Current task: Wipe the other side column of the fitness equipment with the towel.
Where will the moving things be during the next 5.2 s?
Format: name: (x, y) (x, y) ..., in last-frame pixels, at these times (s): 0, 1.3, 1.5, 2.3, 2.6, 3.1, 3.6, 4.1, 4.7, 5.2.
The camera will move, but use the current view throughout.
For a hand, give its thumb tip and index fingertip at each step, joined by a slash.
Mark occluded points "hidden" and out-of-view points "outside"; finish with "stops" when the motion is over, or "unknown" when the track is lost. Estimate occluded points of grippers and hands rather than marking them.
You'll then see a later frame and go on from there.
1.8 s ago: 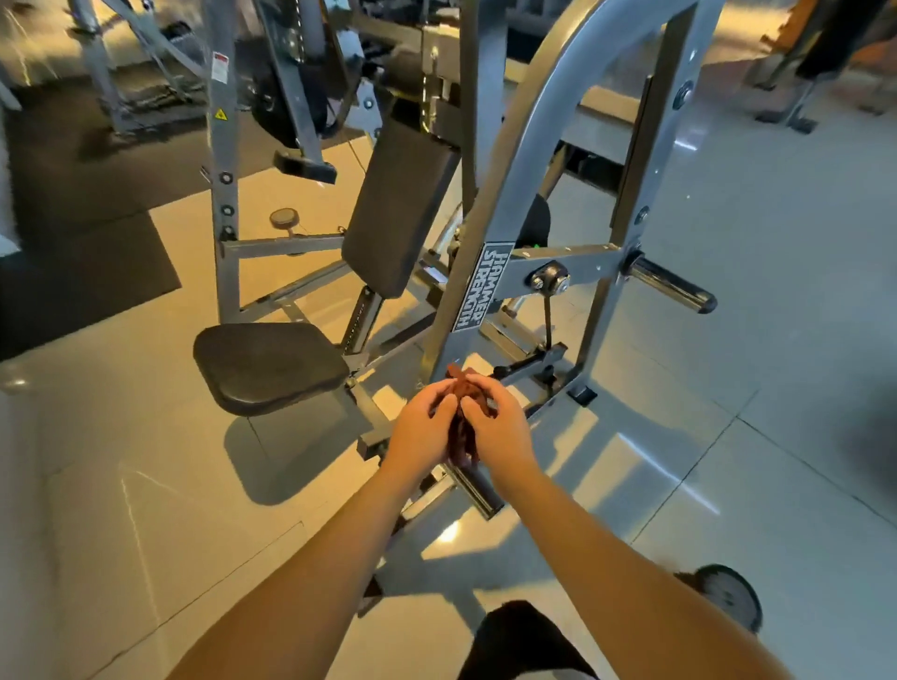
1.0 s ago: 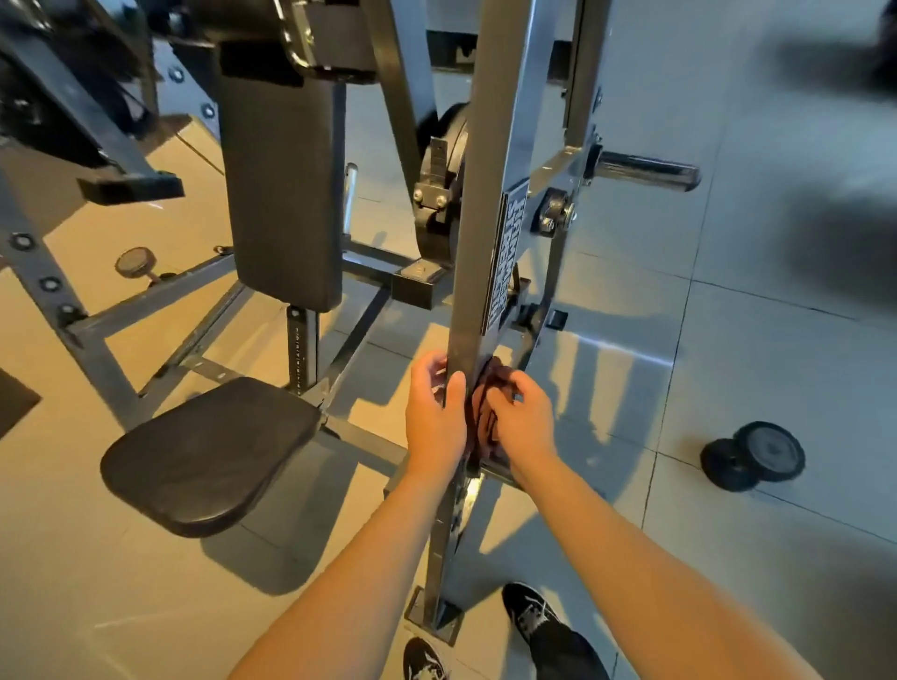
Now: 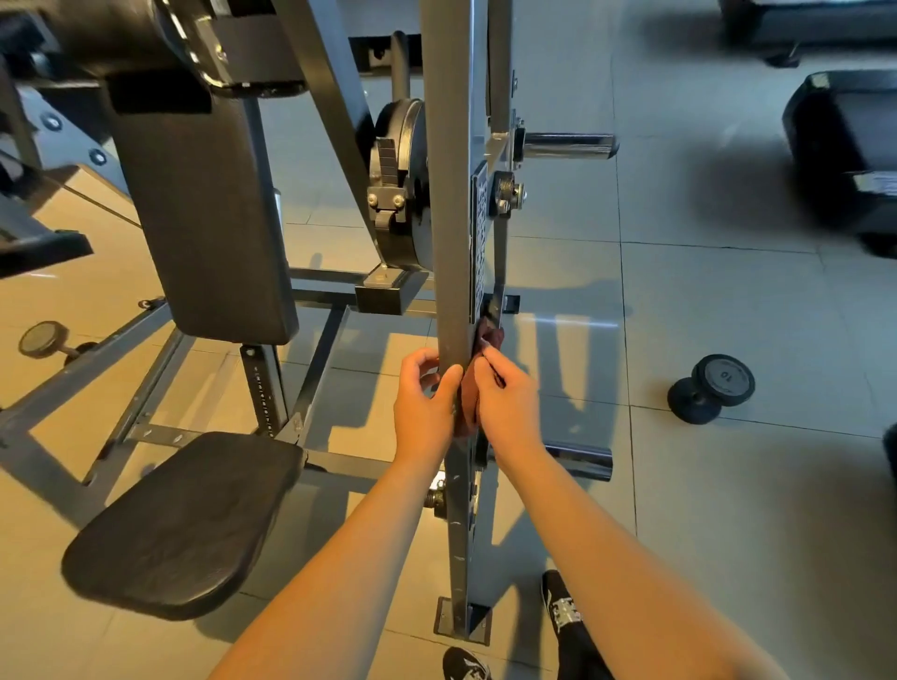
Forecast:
reddish-brown towel: (474, 380) (449, 424) (450, 410) (450, 383) (451, 424) (448, 429) (448, 455) (449, 490) (440, 439) (436, 422)
left hand: (457, 366)/(444, 349) (447, 411)/(438, 379) (436, 388)/(436, 361) (445, 363)/(443, 346) (438, 385)/(437, 373) (448, 405)/(443, 400) (445, 425)/(446, 422) (428, 454)/(444, 443) (426, 418)/(444, 405) (416, 420)/(440, 424)
right hand: (480, 358)/(471, 349) (465, 393)/(445, 383) (471, 371)/(459, 360) (471, 368)/(482, 345) (468, 356)/(474, 339) (465, 361)/(459, 358) (465, 393)/(473, 382) (446, 462)/(446, 432) (447, 418)/(453, 409) (443, 406)/(453, 398)

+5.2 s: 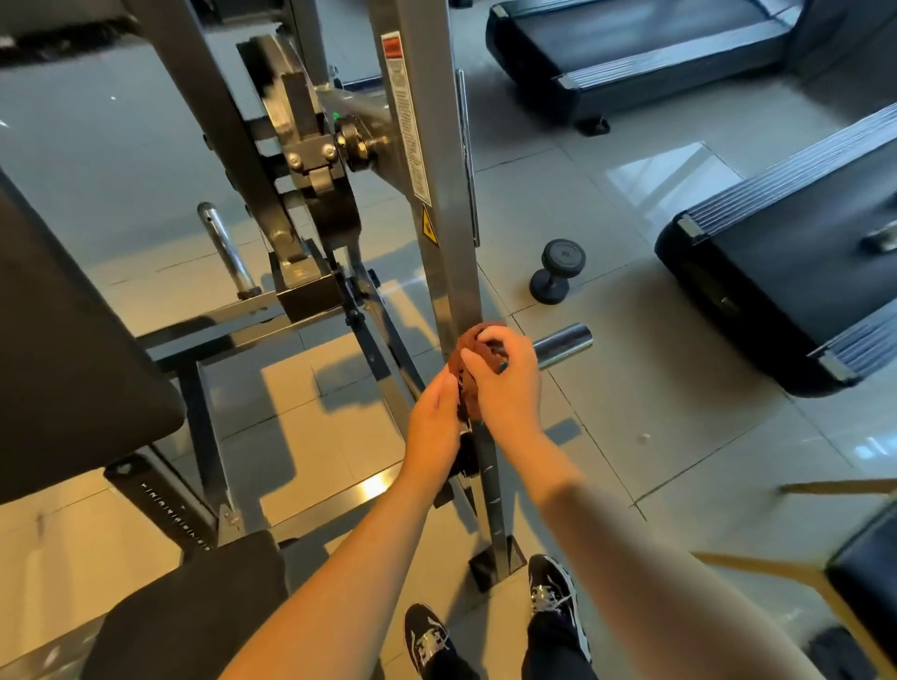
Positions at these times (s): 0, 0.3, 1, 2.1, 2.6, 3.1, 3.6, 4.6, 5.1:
reddish-brown towel: (472, 366) (486, 407) (472, 372) (502, 486) (495, 433) (489, 434) (486, 437) (548, 438) (585, 434)
left hand: (452, 377)/(476, 366) (456, 382)/(460, 363) (449, 380)/(473, 367) (485, 473)/(484, 455) (482, 448)/(483, 425) (471, 447)/(473, 425) (472, 448)/(476, 427) (540, 444)/(531, 433) (581, 449)/(559, 443)
right hand: (471, 348)/(476, 335) (489, 376)/(493, 367) (466, 360)/(470, 350) (508, 476)/(503, 442) (492, 429)/(487, 411) (486, 428)/(489, 412) (483, 433)/(480, 420) (543, 416)/(521, 413) (573, 413)/(569, 419)

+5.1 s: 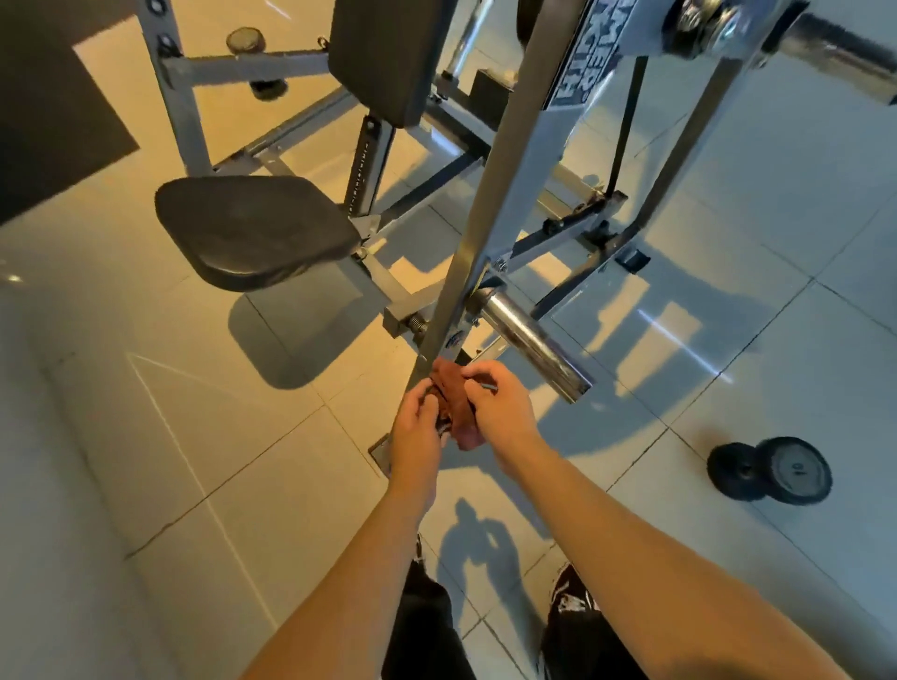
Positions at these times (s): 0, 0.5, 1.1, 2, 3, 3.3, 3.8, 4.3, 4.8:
reddish-brown towel: (453, 401) (434, 422) (417, 376) (423, 382) (417, 383) (421, 379) (421, 376) (420, 389) (435, 413)
left hand: (433, 396)/(438, 378) (438, 423)/(432, 409) (421, 386)/(410, 365) (422, 386)/(417, 368) (416, 387)/(411, 370) (416, 384)/(414, 366) (416, 377)/(413, 360) (413, 391)/(407, 374) (426, 412)/(424, 394)
right hand: (472, 383)/(459, 373) (479, 404)/(463, 397) (447, 368)/(446, 363) (448, 368)/(444, 367) (442, 371)/(459, 343) (443, 369)/(448, 353) (439, 367)/(447, 348) (441, 370)/(444, 355) (439, 414)/(434, 398)

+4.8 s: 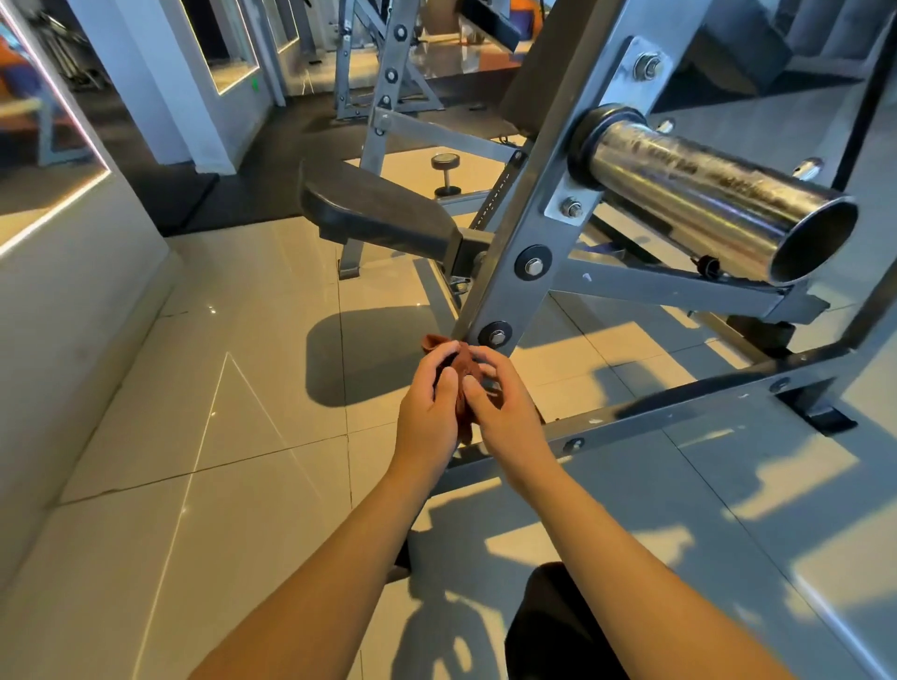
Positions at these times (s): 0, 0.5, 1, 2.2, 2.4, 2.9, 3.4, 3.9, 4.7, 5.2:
reddish-brown towel: (461, 379) (469, 404) (457, 442) (426, 485) (414, 512) (412, 515) (408, 513) (398, 520) (422, 475) (404, 512)
left hand: (447, 368)/(456, 343) (423, 448)/(422, 424) (417, 448)/(416, 424) (396, 485)/(400, 464) (390, 501)/(394, 479) (390, 504)/(392, 482) (390, 509)/(391, 486) (391, 516)/(391, 491) (425, 476)/(425, 452) (404, 513)/(404, 499)
right hand: (466, 378)/(467, 350) (472, 406)/(468, 385) (465, 430)/(468, 415) (442, 465)/(443, 458) (419, 501)/(419, 499) (424, 502)/(422, 490) (417, 507)/(414, 500) (409, 505)/(402, 497) (441, 476)/(433, 469) (440, 500)/(438, 488)

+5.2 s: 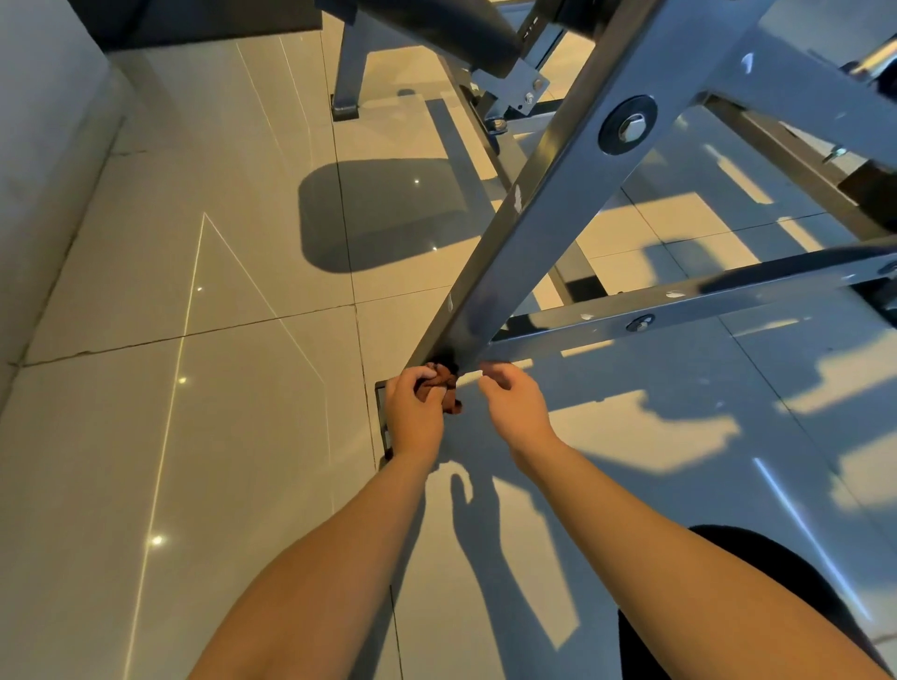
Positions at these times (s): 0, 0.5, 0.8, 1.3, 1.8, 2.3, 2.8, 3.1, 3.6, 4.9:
reddish-brown towel: (440, 387) (442, 386) (406, 409) (400, 375) (401, 382) (399, 386) (401, 388) (426, 422) (428, 388) (456, 306)
left hand: (440, 388)/(441, 373) (442, 384)/(438, 375) (403, 401)/(387, 386) (406, 381)/(406, 355) (407, 387)/(406, 362) (404, 389)/(406, 365) (405, 394)/(407, 370) (416, 410)/(416, 385) (408, 372)/(408, 356) (456, 311)/(455, 278)
right hand: (487, 375)/(481, 362) (459, 379)/(451, 361) (420, 398)/(405, 387) (445, 358)/(467, 361) (441, 356)/(455, 363) (436, 361)/(432, 378) (434, 370)/(435, 380) (433, 392)/(438, 374) (449, 367)/(436, 349) (499, 311)/(504, 299)

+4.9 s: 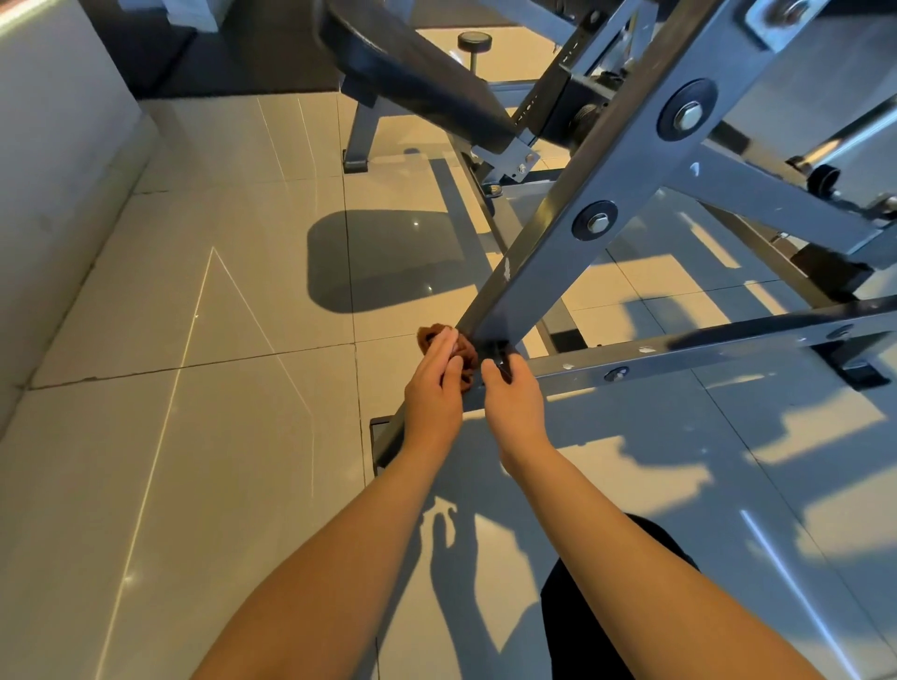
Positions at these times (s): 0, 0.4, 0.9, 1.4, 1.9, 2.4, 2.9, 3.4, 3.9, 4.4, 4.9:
reddish-brown towel: (451, 353) (459, 339) (460, 347) (456, 338) (452, 344) (493, 348) (512, 268) (500, 277) (510, 265) (513, 263) (525, 248)
left hand: (451, 359)/(451, 329) (454, 341)/(458, 316) (454, 350)/(458, 326) (453, 347)/(456, 321) (449, 352)/(453, 325) (481, 327)/(488, 307) (511, 277)/(511, 230) (498, 284)/(498, 247) (508, 270)/(512, 235) (515, 269)/(517, 231) (524, 259)/(531, 216)
right hand: (489, 360)/(493, 349) (485, 362)/(494, 345) (493, 357)/(503, 344) (479, 341)/(498, 347) (482, 349)/(501, 351) (497, 340)/(498, 319) (545, 287)/(564, 254) (540, 296)/(565, 264) (543, 291)/(564, 260) (540, 292)/(553, 268) (555, 278)/(566, 255)

